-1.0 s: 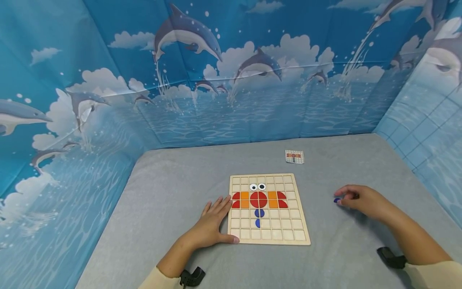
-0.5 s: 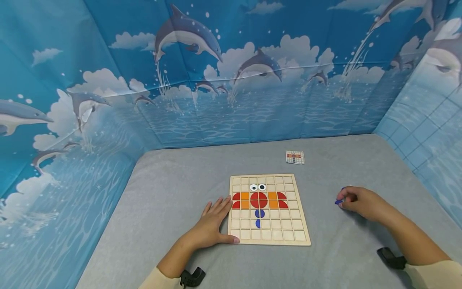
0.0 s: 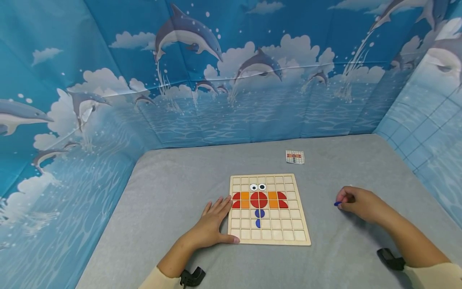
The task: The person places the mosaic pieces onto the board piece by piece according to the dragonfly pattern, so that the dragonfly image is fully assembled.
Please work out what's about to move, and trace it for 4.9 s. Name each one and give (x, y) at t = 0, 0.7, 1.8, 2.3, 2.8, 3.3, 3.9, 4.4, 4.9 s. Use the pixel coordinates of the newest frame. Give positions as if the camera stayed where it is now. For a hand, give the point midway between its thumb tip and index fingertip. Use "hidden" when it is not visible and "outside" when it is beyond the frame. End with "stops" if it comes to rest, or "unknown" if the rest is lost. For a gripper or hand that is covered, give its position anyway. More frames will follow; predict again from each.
blue semicircle mosaic piece: (338, 203) (306, 205) (266, 219) (262, 223) stops
right hand: (344, 205) (312, 207) (273, 218) (271, 220) (271, 221) (271, 221) (271, 217) (288, 194) (324, 175)

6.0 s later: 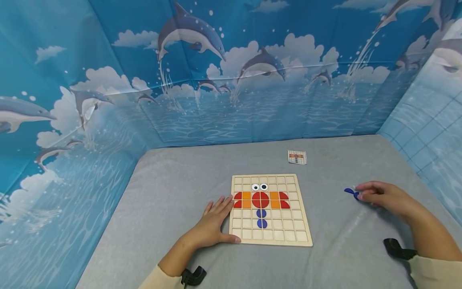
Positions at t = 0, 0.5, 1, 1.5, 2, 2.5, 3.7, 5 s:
blue semicircle mosaic piece: (357, 196) (357, 195) (357, 195) (331, 189) (299, 200) (276, 213) (259, 234) (260, 235)
right hand: (364, 192) (362, 195) (362, 195) (336, 190) (305, 202) (283, 215) (265, 235) (267, 234)

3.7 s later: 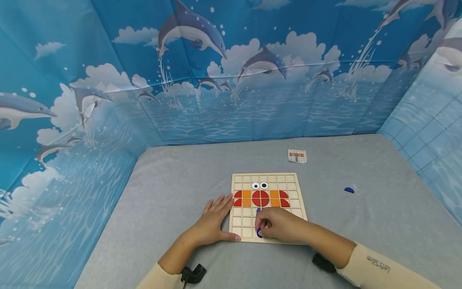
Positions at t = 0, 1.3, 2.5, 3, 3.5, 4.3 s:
right hand: (265, 233) (267, 233) (289, 199) (324, 175) (344, 173) (353, 188)

